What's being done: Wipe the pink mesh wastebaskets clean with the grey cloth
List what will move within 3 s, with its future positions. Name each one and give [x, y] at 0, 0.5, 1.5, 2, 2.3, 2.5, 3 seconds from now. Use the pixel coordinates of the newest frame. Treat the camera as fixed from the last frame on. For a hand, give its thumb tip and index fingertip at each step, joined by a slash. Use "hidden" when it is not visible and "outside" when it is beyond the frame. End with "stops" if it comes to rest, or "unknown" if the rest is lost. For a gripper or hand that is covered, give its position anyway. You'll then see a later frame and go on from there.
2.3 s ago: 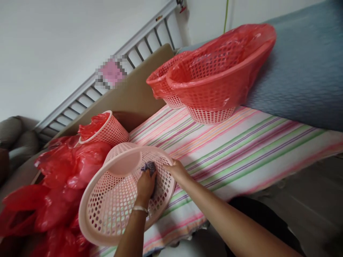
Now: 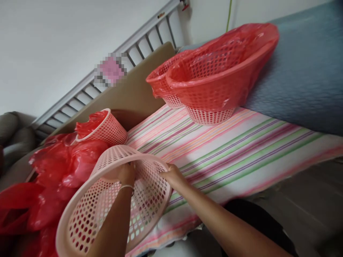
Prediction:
pink mesh wastebasket: [115, 198] [117, 196] [116, 193] [124, 194] [126, 189] [120, 198] [119, 194]
grey cloth: [144, 166] [138, 163] [133, 159] [154, 174] [154, 173] [129, 155] [134, 161]
left hand: [133, 160]/[128, 163] [142, 163]/[141, 168] [138, 162]/[135, 166] [159, 178]/[156, 182] [157, 174]/[155, 178] [134, 156]/[131, 160] [140, 160]/[137, 165]
right hand: [160, 174]/[154, 170] [160, 172]/[156, 167] [159, 167]/[157, 162] [159, 168]/[158, 164] [161, 169]/[159, 165] [157, 172]/[156, 169] [158, 171]/[157, 167]

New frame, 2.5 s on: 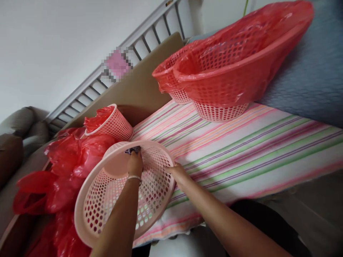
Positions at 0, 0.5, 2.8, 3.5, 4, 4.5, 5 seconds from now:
pink mesh wastebasket: [125, 191] [125, 187] [129, 183] [132, 180] [139, 174] [144, 179] [145, 182]
grey cloth: [134, 151] [139, 157] [138, 148] [150, 157] [160, 171] [155, 194] [143, 209]
left hand: [139, 152]/[136, 155] [144, 155]/[142, 160] [142, 147]/[139, 151] [153, 158]/[150, 163] [158, 184]/[152, 172] [132, 224]/[136, 214] [129, 220]/[135, 215]
right hand: [162, 168]/[161, 165] [162, 167]/[162, 163] [164, 163]/[164, 161] [164, 163]/[164, 160] [166, 165]/[167, 159] unknown

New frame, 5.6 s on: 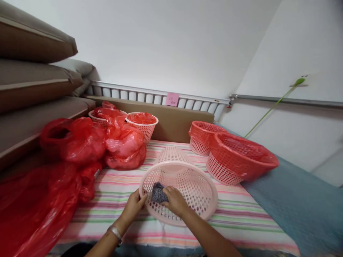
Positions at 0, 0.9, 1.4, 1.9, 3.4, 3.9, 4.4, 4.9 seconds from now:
pink mesh wastebasket: [178, 186] [170, 183] [166, 180] [168, 177] [163, 177] [159, 178] [161, 173] [159, 176]
grey cloth: [159, 193] [154, 184] [153, 185] [159, 184] [147, 190] [149, 182] [155, 183] [148, 202]
left hand: [149, 192]/[148, 194] [140, 184]/[146, 186] [136, 180]/[139, 175] [143, 193]/[147, 183] [137, 192]/[142, 184] [132, 188]/[136, 177] [138, 193]/[138, 178] [135, 189]/[135, 178]
right hand: [162, 203]/[162, 193] [153, 185]/[157, 180] [154, 185]/[157, 179] [157, 171]/[157, 172] [149, 194]/[151, 187] [151, 181]/[154, 177] [151, 172]/[151, 172] [154, 212]/[152, 204]

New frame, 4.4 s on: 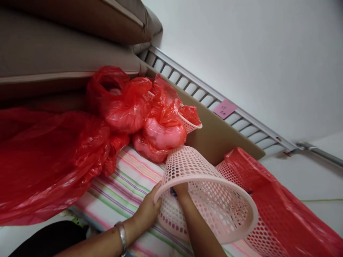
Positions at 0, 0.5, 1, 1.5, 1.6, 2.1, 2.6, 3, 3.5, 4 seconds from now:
pink mesh wastebasket: [203, 196] [200, 200] [199, 196] [197, 196] [197, 197] [196, 200] [199, 194] [196, 198] [202, 194] [199, 194]
grey cloth: [173, 191] [165, 213] [169, 187] [166, 187] [163, 195] [168, 182] [169, 191] [162, 210] [163, 202] [164, 196]
left hand: [162, 200]/[166, 180] [162, 194]/[162, 178] [156, 191]/[162, 176] [157, 193]/[162, 177] [158, 192]/[161, 177] [154, 190]/[160, 178] [159, 198]/[162, 177] [159, 194]/[161, 178] [159, 205]/[163, 178] [158, 208]/[164, 182]
right hand: [172, 175]/[171, 175] [168, 230]/[165, 216] [172, 174]/[171, 174] [167, 188]/[168, 182] [165, 202]/[166, 193] [171, 183]/[172, 180] [168, 173]/[168, 172] [165, 223]/[163, 210] [171, 169]/[170, 169] [166, 195]/[165, 188]

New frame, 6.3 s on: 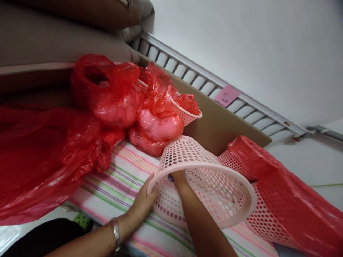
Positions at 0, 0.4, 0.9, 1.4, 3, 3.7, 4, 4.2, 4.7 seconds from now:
grey cloth: [170, 178] [163, 183] [165, 176] [170, 175] [169, 186] [167, 175] [168, 177] [169, 178] [159, 199]
left hand: [159, 192]/[161, 177] [154, 189]/[159, 177] [153, 189]/[159, 179] [157, 189]/[157, 170] [156, 191]/[162, 176] [153, 190]/[160, 180] [153, 190]/[159, 178] [154, 191]/[160, 180] [152, 188]/[157, 179]
right hand: [172, 161]/[170, 158] [164, 187]/[165, 179] [168, 176]/[169, 172] [169, 159]/[167, 158] [171, 170]/[171, 169] [169, 177]/[170, 173] unknown

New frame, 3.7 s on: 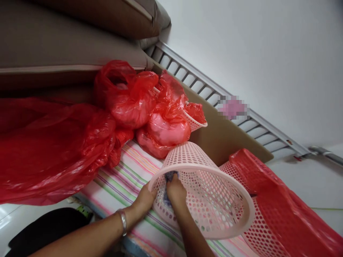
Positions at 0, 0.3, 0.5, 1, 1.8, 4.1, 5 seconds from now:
grey cloth: [169, 178] [170, 181] [171, 182] [161, 201] [172, 180] [171, 189] [161, 195]
left hand: [158, 191]/[164, 182] [157, 191]/[163, 181] [158, 192]/[163, 182] [157, 189]/[161, 181] [160, 192]/[165, 175] [164, 203]/[170, 189] [157, 187]/[161, 180]

